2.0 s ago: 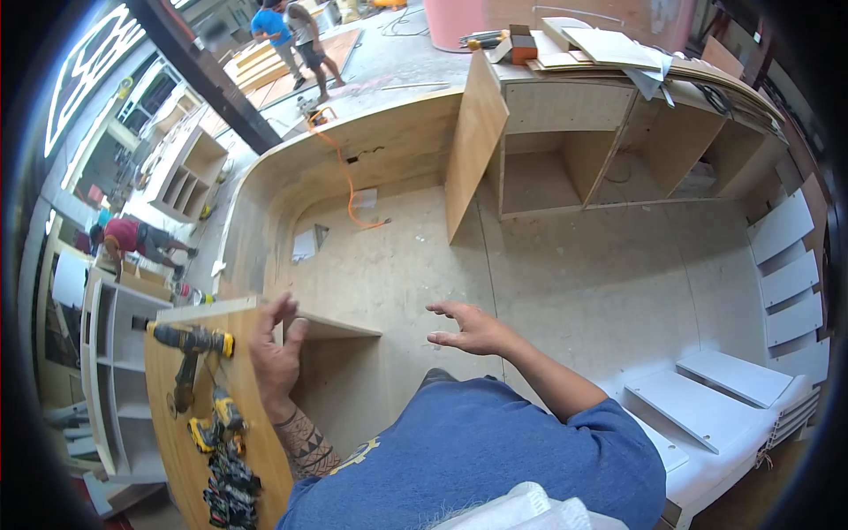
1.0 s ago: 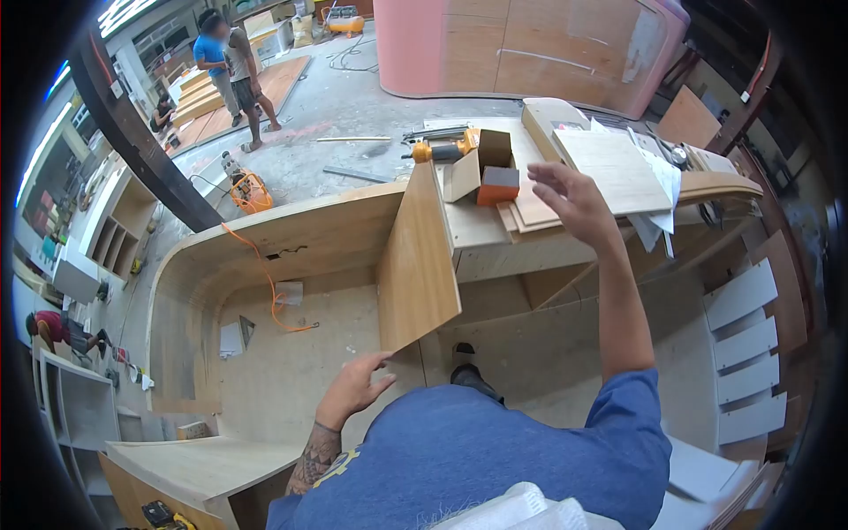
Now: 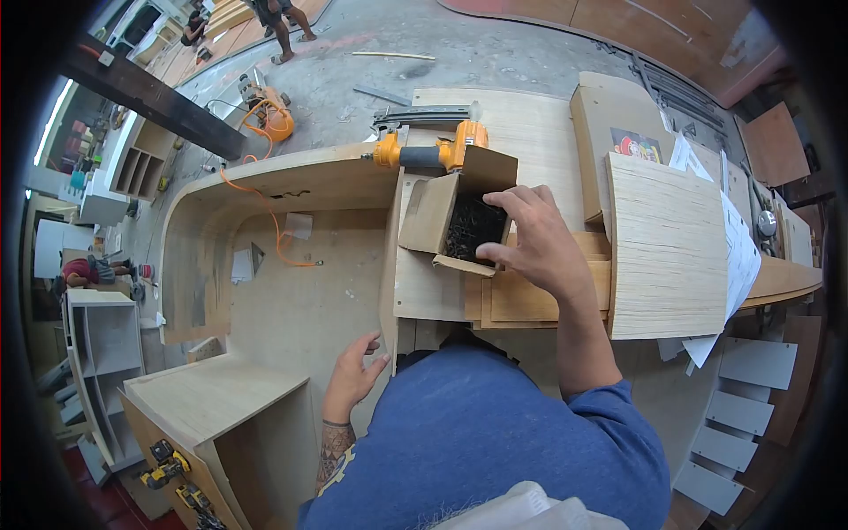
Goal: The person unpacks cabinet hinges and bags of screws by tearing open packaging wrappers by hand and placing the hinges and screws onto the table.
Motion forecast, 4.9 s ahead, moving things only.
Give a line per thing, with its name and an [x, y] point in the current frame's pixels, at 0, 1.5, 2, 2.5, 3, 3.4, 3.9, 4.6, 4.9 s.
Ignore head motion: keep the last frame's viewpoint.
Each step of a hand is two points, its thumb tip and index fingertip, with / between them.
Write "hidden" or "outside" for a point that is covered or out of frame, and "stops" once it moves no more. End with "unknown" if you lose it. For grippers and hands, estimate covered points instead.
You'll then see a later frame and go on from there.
left hand: [386, 359]/[376, 335] [316, 501]/[299, 488] outside outside outside outside outside stops
right hand: [489, 249]/[493, 199] [289, 469]/[283, 465] outside outside outside outside outside outside outside

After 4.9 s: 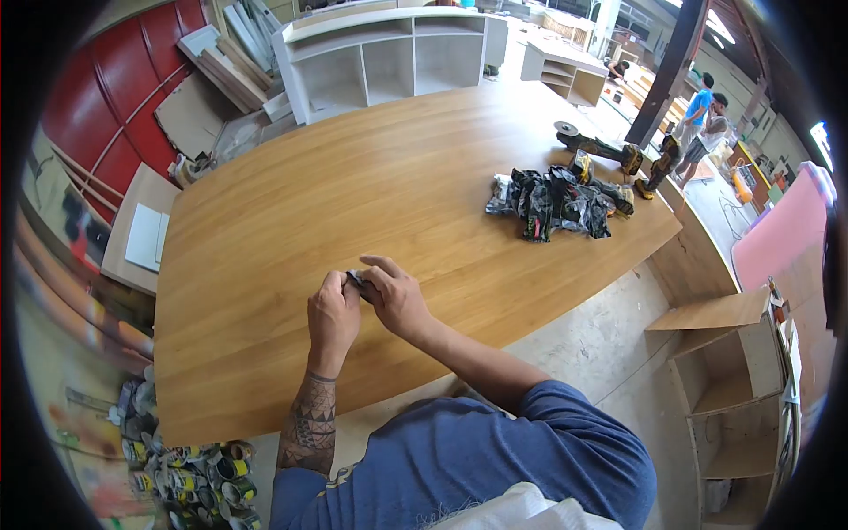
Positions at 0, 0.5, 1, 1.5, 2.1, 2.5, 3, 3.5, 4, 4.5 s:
black and green hinge wrapper: [360, 285] [361, 317] [387, 306] [374, 280] [331, 312] [353, 295] [339, 283] [327, 286] [316, 290] [426, 266]
metal cabinet hinge: hidden hidden hidden hidden hidden [324, 332] [279, 313] [274, 314] stops
torn blue-grey wrapper strip: hidden hidden hidden [380, 310] [338, 383] stops
left hand: [351, 279]/[348, 284] [300, 278]/[297, 285] [351, 296]/[350, 296] [374, 335]/[365, 339] [303, 313]/[294, 299] [308, 330]/[302, 331] [254, 322]/[256, 329] [280, 332]/[273, 328] [304, 320]/[296, 307] [337, 285]/[332, 266]
right hand: [363, 287]/[364, 279] [371, 307]/[371, 302] [381, 273]/[386, 272] [371, 238]/[376, 250] [307, 279]/[317, 282] [334, 265]/[339, 269] [348, 284]/[356, 284] [340, 286]/[340, 272] [333, 285]/[322, 276] [443, 261]/[446, 253]

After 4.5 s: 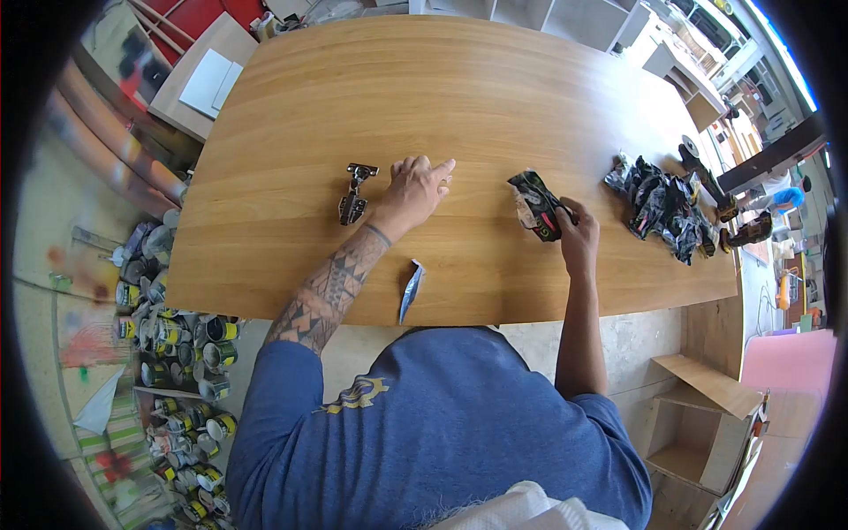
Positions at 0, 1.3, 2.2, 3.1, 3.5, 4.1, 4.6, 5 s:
black and green hinge wrapper: [537, 205] [566, 225] stops
black and green hinge wrapper: [641, 185] [620, 174] [522, 230] [622, 215] [602, 208] [571, 212] [510, 197] [481, 179]
left hand: [444, 185]/[447, 163] [294, 231]/[289, 237] [509, 215]/[496, 196] [582, 211]/[574, 209] [567, 195]/[557, 201] [513, 158]/[509, 162] [483, 171]/[490, 181] [461, 164]/[463, 175]
right hand: [559, 209]/[561, 202] [650, 155]/[648, 157] [535, 197]/[533, 195] [586, 207]/[588, 202] [572, 206]/[581, 196] [559, 179]/[554, 180] [513, 156]/[502, 156] [479, 181]/[476, 184]

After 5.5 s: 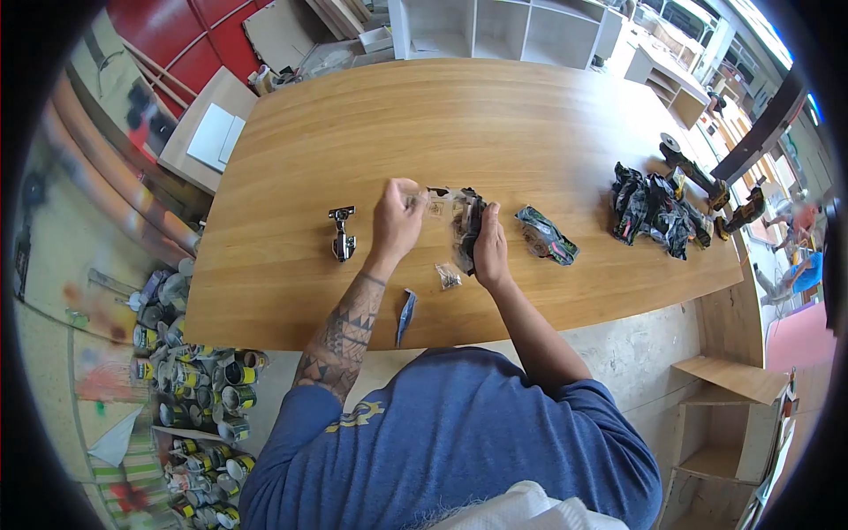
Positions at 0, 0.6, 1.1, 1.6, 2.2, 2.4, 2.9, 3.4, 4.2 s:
black and green hinge wrapper: [464, 225] [452, 227] [436, 217] [430, 240] [461, 236] [463, 237] [469, 223] [558, 201] [549, 206]
metal cabinet hinge: hidden hidden [417, 217] [371, 209] [322, 242] [320, 247] stops
left hand: [424, 189]/[418, 197] [449, 223]/[443, 215] [419, 222]/[419, 216] [358, 212]/[365, 206] [321, 224]/[313, 228] [329, 227]/[316, 230] [430, 237]/[416, 222] [463, 237]/[451, 224] [536, 225]/[524, 202]
right hand: [493, 200]/[458, 212] [477, 197]/[460, 208] [463, 201]/[448, 221] [446, 225]/[451, 244] [474, 249]/[486, 234] [480, 259]/[489, 241] [487, 240]/[480, 211] [580, 202]/[579, 199] [623, 207]/[640, 190]

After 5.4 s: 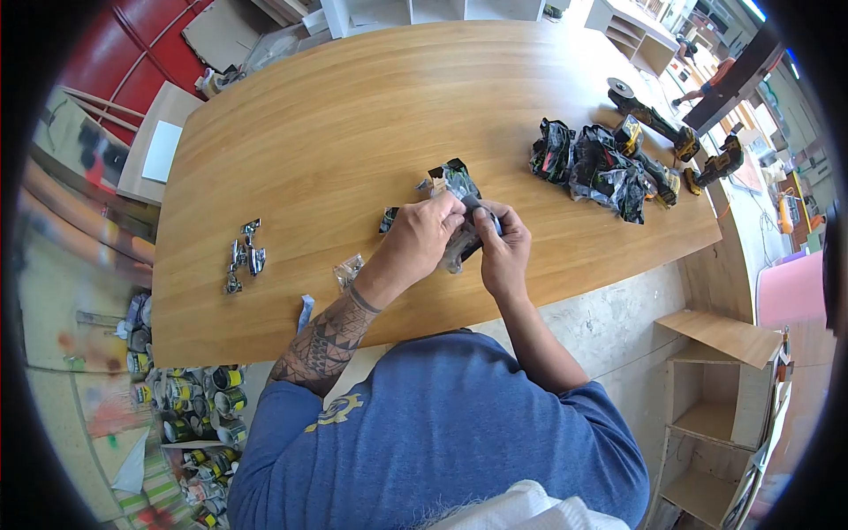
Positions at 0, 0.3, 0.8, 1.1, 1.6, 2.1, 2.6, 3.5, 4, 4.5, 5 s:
small black screw: hidden hidden hidden [364, 176] [406, 214] [376, 227] [379, 214] [386, 191] hidden hidden hidden
black and green hinge wrapper: [465, 236] [455, 241] [438, 222] [441, 267] [434, 241] [484, 228] [431, 238] [405, 224] [380, 231] [379, 219] [398, 213]
left hand: [460, 216]/[457, 211] [446, 228]/[435, 224] [409, 191]/[401, 193] [358, 178]/[364, 186] [422, 217]/[415, 227] [382, 236]/[372, 245] [426, 219]/[421, 219] [384, 192]/[377, 200] [374, 197]/[368, 211] [334, 173]/[337, 189] [389, 217]/[378, 216]
right hand: [476, 214]/[474, 206] [460, 223]/[462, 214] [440, 226]/[445, 222] [461, 214]/[453, 210] [453, 205]/[443, 200] [499, 198]/[492, 198] [436, 224]/[436, 203] [412, 220]/[416, 209] [387, 243]/[388, 228] [400, 246]/[410, 246] [402, 239]/[411, 232]

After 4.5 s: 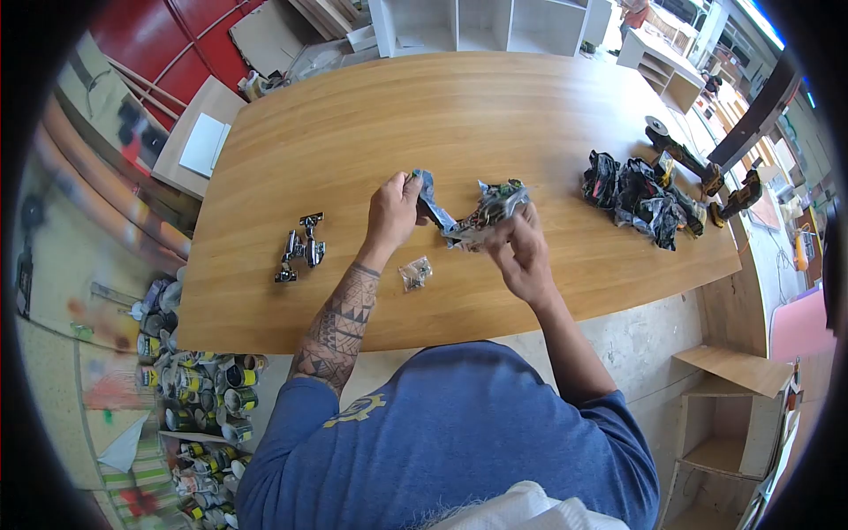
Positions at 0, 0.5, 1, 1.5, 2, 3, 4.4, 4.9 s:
black and green hinge wrapper: [466, 219] [489, 214] [496, 239] [524, 257] [512, 208] [521, 189] stops
black and green hinge wrapper: hidden hidden [599, 181] [599, 181] [599, 181] [606, 174] [554, 254] [584, 268]
metal cabinet hinge: hidden hidden [441, 209] [344, 228] [329, 253] stops
left hand: [421, 173]/[419, 190] [474, 219]/[462, 218] [433, 199]/[434, 212] [340, 212]/[334, 223] [318, 240]/[309, 242] [426, 246]/[415, 233] [559, 229]/[545, 225] [528, 153]/[522, 151]
right hand: [486, 245]/[496, 245] [480, 241]/[490, 236] [543, 212]/[527, 219] [562, 229]/[548, 235] [552, 187]/[551, 182] [620, 182]/[626, 175] [571, 236]/[572, 229] [616, 247]/[616, 243]

